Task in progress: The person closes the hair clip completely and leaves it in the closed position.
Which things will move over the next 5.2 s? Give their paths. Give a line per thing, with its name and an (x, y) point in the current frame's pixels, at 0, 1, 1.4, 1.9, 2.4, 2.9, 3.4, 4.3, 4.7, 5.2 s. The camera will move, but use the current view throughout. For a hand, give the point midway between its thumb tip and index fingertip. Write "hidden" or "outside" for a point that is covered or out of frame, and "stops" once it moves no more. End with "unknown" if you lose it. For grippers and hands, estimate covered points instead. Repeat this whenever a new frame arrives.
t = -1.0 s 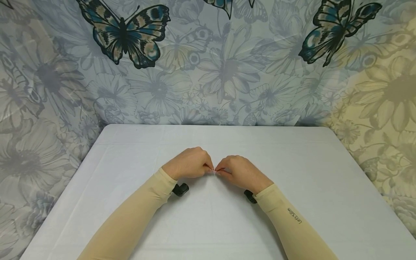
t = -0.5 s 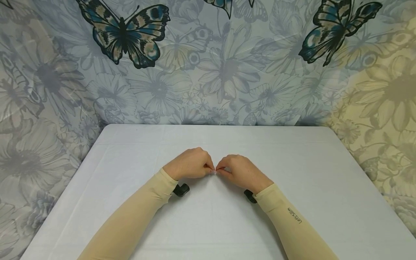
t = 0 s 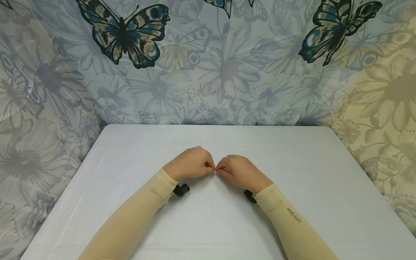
left hand: (219, 172) (220, 171) (222, 166) (240, 168) (247, 172) (243, 170) stops
right hand: (223, 173) (229, 169) (241, 166) (249, 170) (249, 174) (247, 172) (247, 171) stops

